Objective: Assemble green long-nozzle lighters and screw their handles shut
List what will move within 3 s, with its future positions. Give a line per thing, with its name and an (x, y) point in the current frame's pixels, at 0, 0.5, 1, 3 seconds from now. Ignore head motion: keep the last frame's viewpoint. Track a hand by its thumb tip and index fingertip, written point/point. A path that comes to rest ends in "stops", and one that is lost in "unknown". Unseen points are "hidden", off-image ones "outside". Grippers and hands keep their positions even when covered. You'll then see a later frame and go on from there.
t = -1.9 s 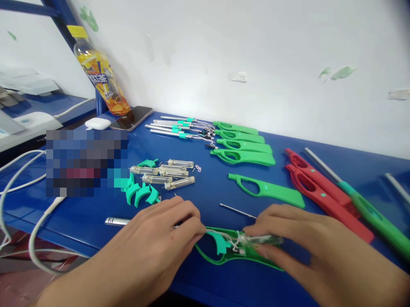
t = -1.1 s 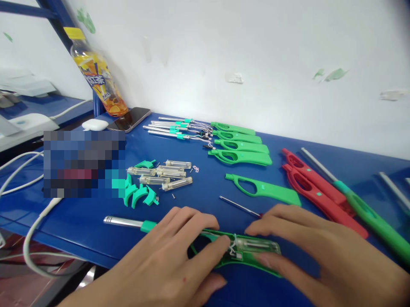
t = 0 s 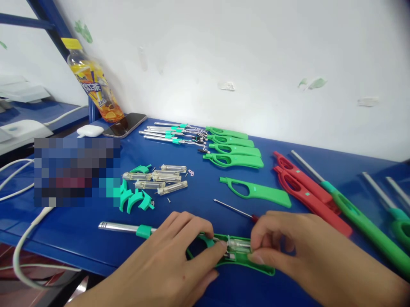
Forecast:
green handle cover half: (257, 191) (257, 191) (256, 190) (233, 251)
left hand: (210, 258)/(224, 250) (207, 260)/(223, 252) (209, 257)/(226, 249) (166, 237)/(188, 241)
right hand: (252, 251)/(251, 255) (254, 253)/(253, 258) (271, 198)/(255, 185) (239, 251)/(227, 240)

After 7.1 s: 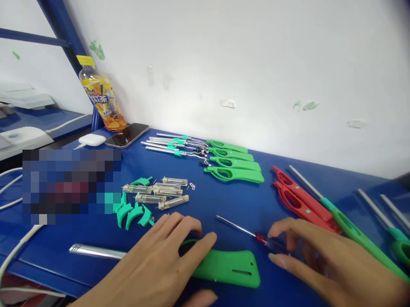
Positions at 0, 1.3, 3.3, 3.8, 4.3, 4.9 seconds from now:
green long-nozzle lighter body: (186, 254) (180, 261) stops
screwdriver with red and clear handle: (259, 238) (271, 215) hidden (278, 220) (286, 232) (335, 262)
tiny metal screw: hidden hidden (221, 238) (221, 238) (223, 240) (262, 259)
right hand: (272, 250)/(271, 240) (293, 220)/(290, 212) unknown

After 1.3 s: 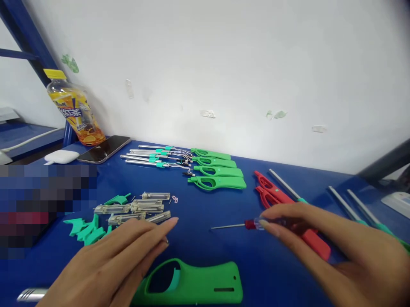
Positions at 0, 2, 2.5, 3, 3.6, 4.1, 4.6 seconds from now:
green long-nozzle lighter body: (157, 284) (157, 284) (157, 284) (157, 284) (157, 284) (151, 285) (129, 290)
green handle cover half: (192, 283) (192, 283) (192, 283) (192, 283) (192, 283) (201, 279) (185, 287)
screwdriver with red and clear handle: (250, 224) hidden (253, 230) (254, 245) (290, 276) (273, 259) (230, 265)
tiny metal screw: hidden (199, 257) (198, 258) (201, 260) (243, 274) hidden hidden

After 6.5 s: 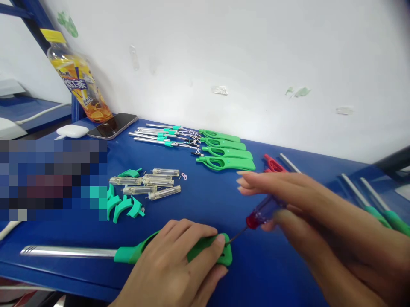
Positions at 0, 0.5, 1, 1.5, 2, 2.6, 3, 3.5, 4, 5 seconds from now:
green handle cover half: (195, 249) (195, 249) (195, 251) (219, 246) (221, 247) (219, 246) (219, 245) (220, 245) (220, 245) (225, 245)
screwdriver with red and clear handle: (252, 221) (252, 232) (252, 230) (252, 228) (249, 236) (250, 232) (252, 231) (254, 238) (250, 226) (244, 190)
left hand: (219, 257)/(227, 244) (218, 253)/(227, 240) (214, 255)/(217, 260) (211, 254)/(216, 264) (210, 264)/(222, 264) (224, 266)/(222, 262) (215, 256)/(217, 262) (217, 258)/(216, 268) (216, 256)/(217, 264) (216, 252)/(225, 256)
right hand: (268, 220)/(243, 186) (289, 241)/(242, 199) (272, 236)/(244, 224) (273, 227)/(240, 201) (260, 236)/(240, 221) (254, 233)/(244, 215) (250, 226)/(240, 213) (261, 244)/(240, 230) (253, 216)/(236, 207) (253, 190)/(255, 188)

